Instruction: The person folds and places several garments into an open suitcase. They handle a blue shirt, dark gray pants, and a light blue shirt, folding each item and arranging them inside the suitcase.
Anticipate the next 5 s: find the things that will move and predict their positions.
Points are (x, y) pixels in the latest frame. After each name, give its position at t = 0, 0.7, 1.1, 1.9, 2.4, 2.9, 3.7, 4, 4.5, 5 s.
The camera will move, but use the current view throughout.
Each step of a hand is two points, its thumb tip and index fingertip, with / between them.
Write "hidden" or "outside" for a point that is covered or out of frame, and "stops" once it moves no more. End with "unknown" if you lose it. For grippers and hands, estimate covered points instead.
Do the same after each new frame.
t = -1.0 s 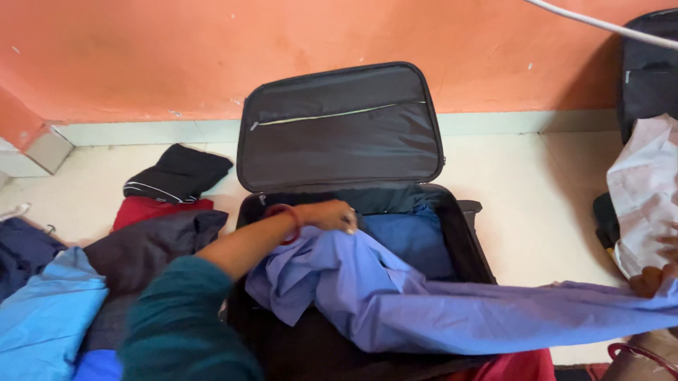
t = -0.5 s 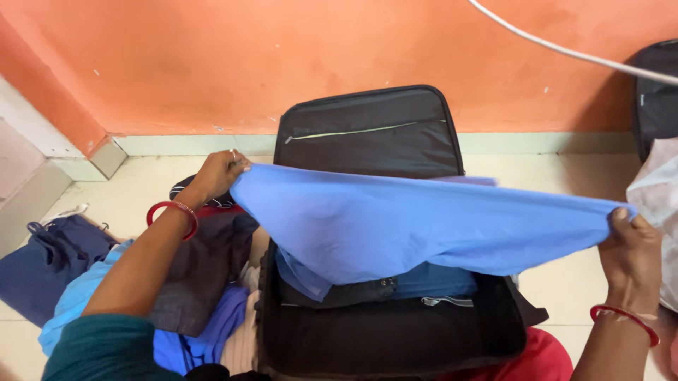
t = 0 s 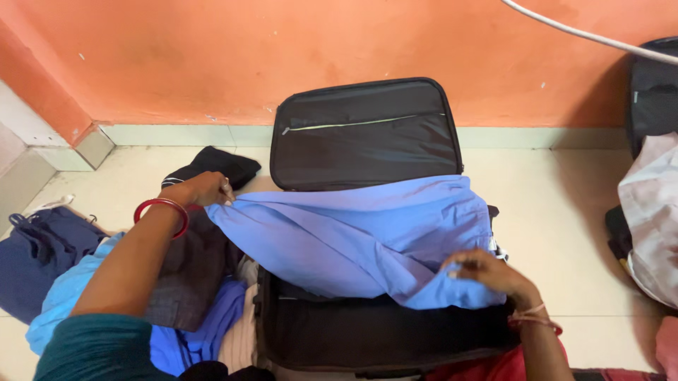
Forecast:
periwinkle blue garment: (366, 238) (364, 233) (394, 171) (391, 241) (390, 253) (385, 253) (410, 234) (414, 223) (446, 246) (450, 246)
left hand: (228, 204)/(231, 201) (236, 185)/(239, 184) (179, 82)/(185, 90) (363, 199)/(361, 193) (364, 223)/(371, 218) (342, 223)/(348, 217) (333, 184)/(334, 176) (342, 174)/(337, 176) (405, 271)/(386, 258) (362, 246)/(364, 238)
right hand: (452, 275)/(442, 267) (482, 176)/(484, 175) (619, 146)/(613, 145) (386, 205)/(386, 186) (367, 230)/(370, 219) (377, 228)/(374, 223) (485, 192)/(479, 191) (492, 195)/(481, 192) (497, 197)/(485, 197) (510, 201)/(493, 201)

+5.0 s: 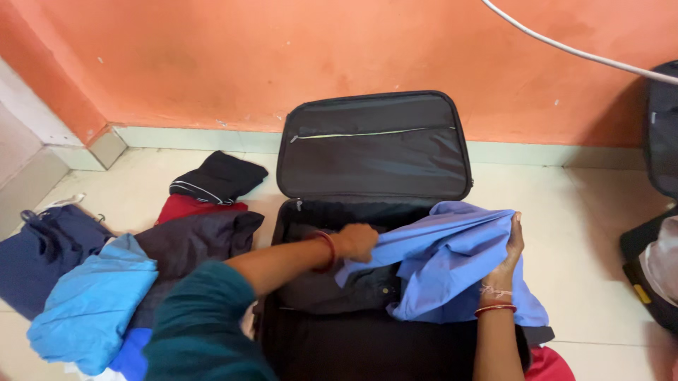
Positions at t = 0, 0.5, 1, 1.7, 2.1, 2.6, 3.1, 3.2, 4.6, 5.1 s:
periwinkle blue garment: (456, 259) (430, 232) (397, 216) (328, 244) (339, 252) (380, 244) (415, 254) (415, 253) (349, 227) (349, 234)
left hand: (366, 256)/(368, 248) (322, 180)/(314, 173) (277, 134)/(284, 129) (109, 153)/(101, 151) (114, 170)/(103, 164) (353, 290)/(363, 246) (314, 275)/(332, 260) (295, 271)/(311, 257) (287, 239)/(300, 242) (297, 269)/(294, 266)
right hand: (519, 215)/(501, 215) (500, 211)/(486, 207) (468, 216)/(466, 207) (510, 237)/(529, 234) (515, 270)/(500, 280) (582, 228)/(569, 227) (655, 250)/(638, 245) (655, 251)/(639, 246) (352, 272)/(350, 263) (434, 271)/(435, 248)

